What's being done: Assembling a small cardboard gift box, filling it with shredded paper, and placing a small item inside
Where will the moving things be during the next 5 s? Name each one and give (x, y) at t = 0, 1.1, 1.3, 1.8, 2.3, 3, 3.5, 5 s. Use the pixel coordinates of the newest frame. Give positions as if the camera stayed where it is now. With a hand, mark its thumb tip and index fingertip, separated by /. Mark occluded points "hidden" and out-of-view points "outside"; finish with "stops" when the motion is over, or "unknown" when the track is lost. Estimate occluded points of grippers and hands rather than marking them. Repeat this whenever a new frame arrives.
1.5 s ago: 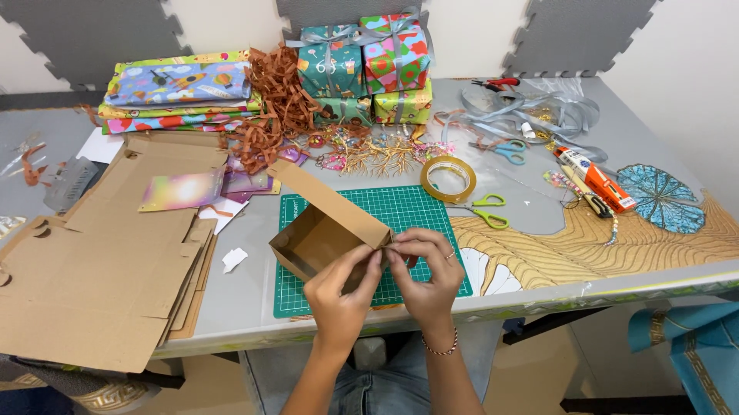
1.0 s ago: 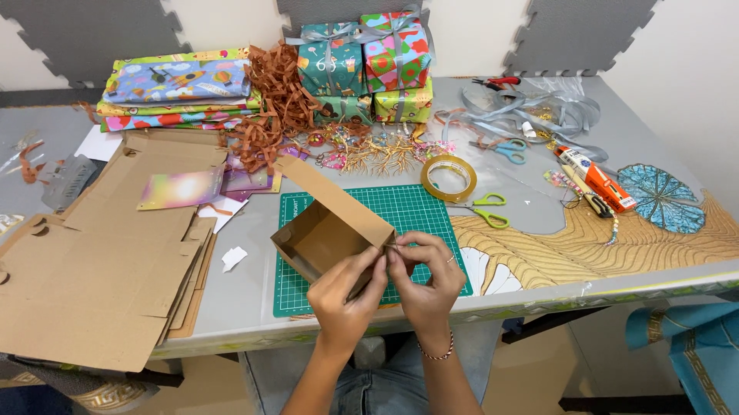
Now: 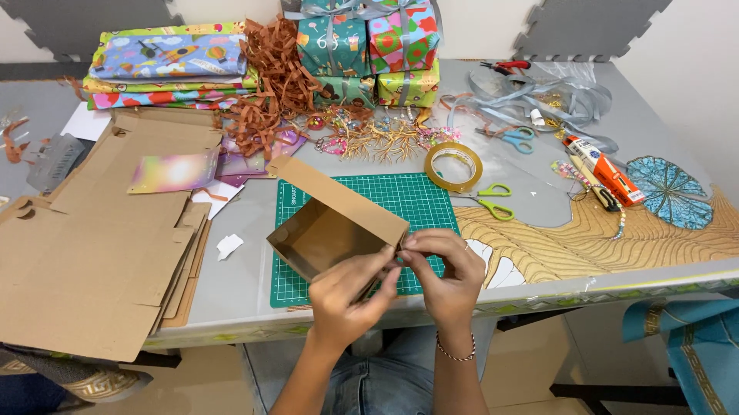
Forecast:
small brown cardboard box: (333, 228) (396, 241) (402, 241) (426, 247) (425, 237) (428, 241) (413, 230) (419, 232)
left hand: (396, 269)/(391, 250) (333, 245)/(304, 214) (344, 248)/(344, 241) (365, 254)/(369, 249) (364, 254)/(353, 243) (374, 263)/(360, 270) (385, 271)/(372, 276) (387, 263)/(385, 267)
right hand: (404, 246)/(410, 249) (430, 230)/(447, 203) (437, 228)/(459, 206) (381, 266)/(381, 297) (392, 270)/(401, 287) (393, 270)/(398, 277) (398, 268)/(399, 274) (400, 261)/(407, 260)

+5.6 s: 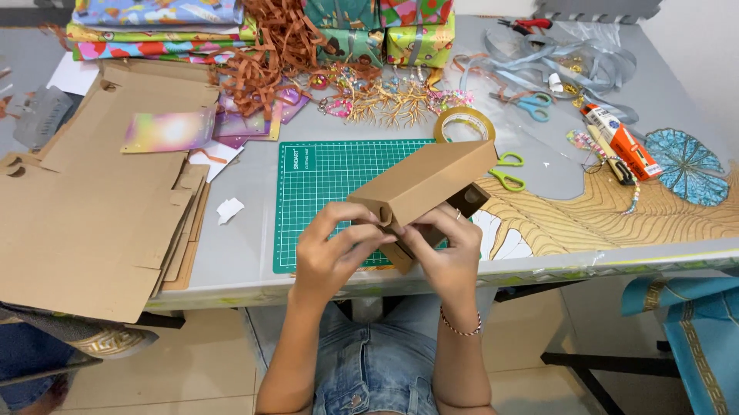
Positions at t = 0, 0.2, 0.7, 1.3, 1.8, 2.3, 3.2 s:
small brown cardboard box: (425, 198) (427, 205) (423, 204) (379, 212) (385, 219) (358, 190) (390, 160)
left hand: (385, 226)/(381, 229) (381, 219)/(377, 226) (377, 215)/(374, 227) (351, 197)/(354, 204) (379, 187)/(377, 164) (336, 126)/(298, 85) (247, 91)/(235, 68)
right hand: (398, 222)/(405, 224) (397, 222)/(401, 223) (398, 214)/(399, 216) (392, 209)/(402, 203) (413, 214)/(415, 204) (446, 211)/(442, 200) (445, 192)/(456, 154)

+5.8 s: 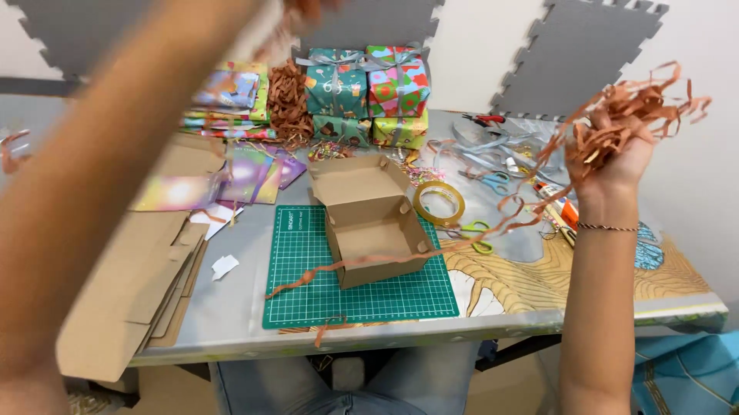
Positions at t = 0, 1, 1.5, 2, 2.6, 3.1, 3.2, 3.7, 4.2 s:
bunch of brown shredded paper: (618, 118) (377, 226) (381, 223) (375, 232) (379, 237) (382, 248) (380, 243) (375, 241) (381, 246)
left hand: outside/(369, 50) (331, 199)/(332, 201) (385, 258)/(376, 257) (342, 292)/(318, 263) (369, 207)/(359, 204) (380, 234)/(363, 235) (367, 222)/(345, 223) (329, 288)/(323, 285) (378, 219)/(379, 205)
right hand: (610, 113)/(617, 98) (391, 235)/(384, 204) (396, 242)/(406, 245) (414, 263)/(422, 201) (418, 214)/(414, 192) (386, 235)/(398, 246) (404, 216)/(404, 219) (430, 225)/(426, 224) (400, 222)/(398, 220)

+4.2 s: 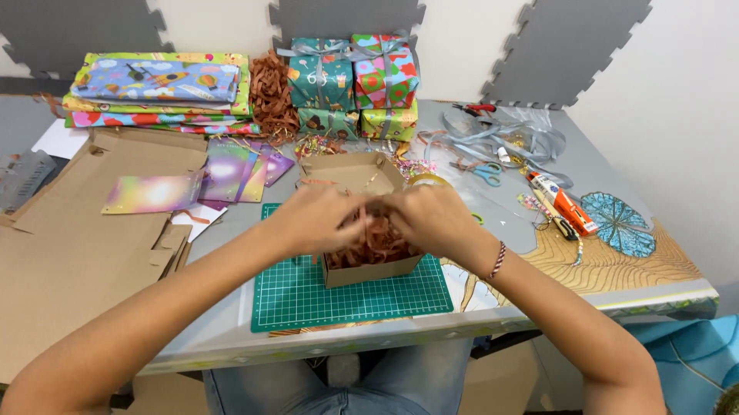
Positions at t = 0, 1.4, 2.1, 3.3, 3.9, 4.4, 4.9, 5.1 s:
small brown cardboard box: (365, 228) (365, 228) (365, 228) (365, 228) (365, 228) (360, 248) (300, 238) (295, 233)
bunch of brown shredded paper: (373, 242) (374, 245) (364, 245) (367, 258) (366, 271) (298, 250) stops
pastel phone strap backing card: (151, 194) (151, 194) (151, 194) (151, 194) (151, 194) (169, 194) (159, 189) (161, 185)
left hand: (369, 214)/(370, 199) (359, 222)/(366, 211) (316, 233)/(319, 230) (348, 243)/(358, 236) (351, 267)/(354, 257) (178, 192)/(173, 171) (210, 213)/(212, 184) (222, 217)/(212, 195)
right hand: (392, 216)/(390, 214) (405, 226)/(424, 225) (381, 256)/(379, 252) (389, 249)/(371, 244) (381, 265)/(372, 252) (396, 311)/(392, 278) (335, 303)/(330, 259) (334, 302)/(331, 252)

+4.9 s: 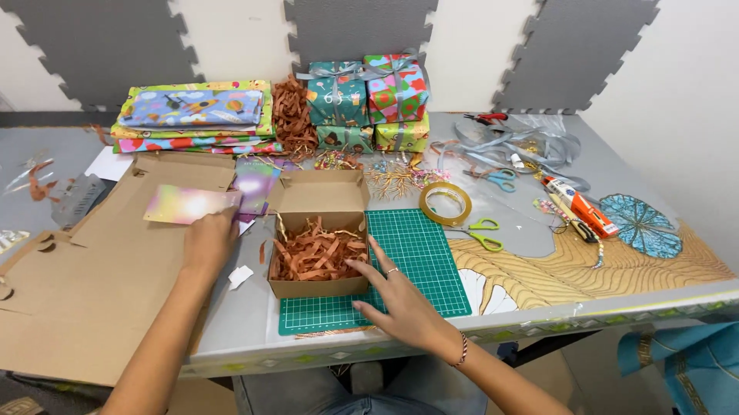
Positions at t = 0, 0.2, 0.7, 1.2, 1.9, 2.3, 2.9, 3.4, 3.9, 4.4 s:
small brown cardboard box: (320, 240) (316, 236) (320, 231) (320, 231) (320, 231) (320, 231) (320, 231) (287, 242) (281, 233) (281, 233)
pastel phone strap backing card: (191, 205) (192, 202) (199, 204) (219, 183) (340, 296) (278, 331) (272, 316) (272, 333) (267, 334) (288, 336)
pink beaded phone strap: hidden hidden hidden hidden hidden hidden hidden hidden (333, 187) (352, 187)
left hand: (237, 225)/(238, 198) (247, 229)/(238, 209) (223, 228)/(209, 200) (185, 187)/(173, 175) (294, 286)/(339, 255) (243, 279)/(268, 288) (242, 252)/(258, 231) (230, 277)/(233, 248) (221, 281)/(229, 256) (251, 288)/(271, 265)
right hand: (354, 303)/(348, 262) (353, 303)/(349, 255) (358, 294)/(370, 247) (401, 253)/(395, 232) (369, 291)/(371, 297) (387, 247)/(370, 254) (431, 186)/(427, 186) (316, 243)/(319, 207) (366, 171)/(359, 170) (353, 186)/(358, 181)

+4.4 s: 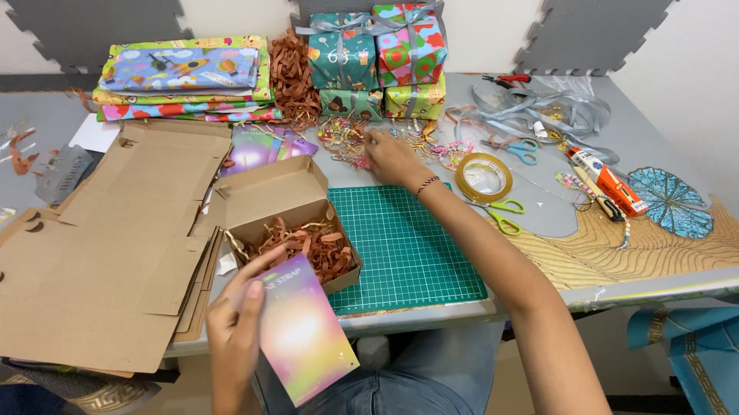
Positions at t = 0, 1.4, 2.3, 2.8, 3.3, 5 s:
pastel phone strap backing card: (300, 330) (395, 357) (389, 362) (396, 373) (398, 377) (429, 368)
pink beaded phone strap: (363, 159) (423, 284) (452, 298) (430, 319) (414, 316) (470, 314)
left hand: (258, 281)/(278, 252) (388, 310)/(405, 290) (393, 296)/(396, 311) (408, 310)/(407, 322) (401, 308)/(403, 321) (428, 332)/(437, 340)
right hand: (363, 158)/(368, 153) (445, 264)/(434, 259) (494, 286)/(492, 260) (413, 321)/(414, 298) (415, 313)/(414, 302) (478, 321)/(472, 306)

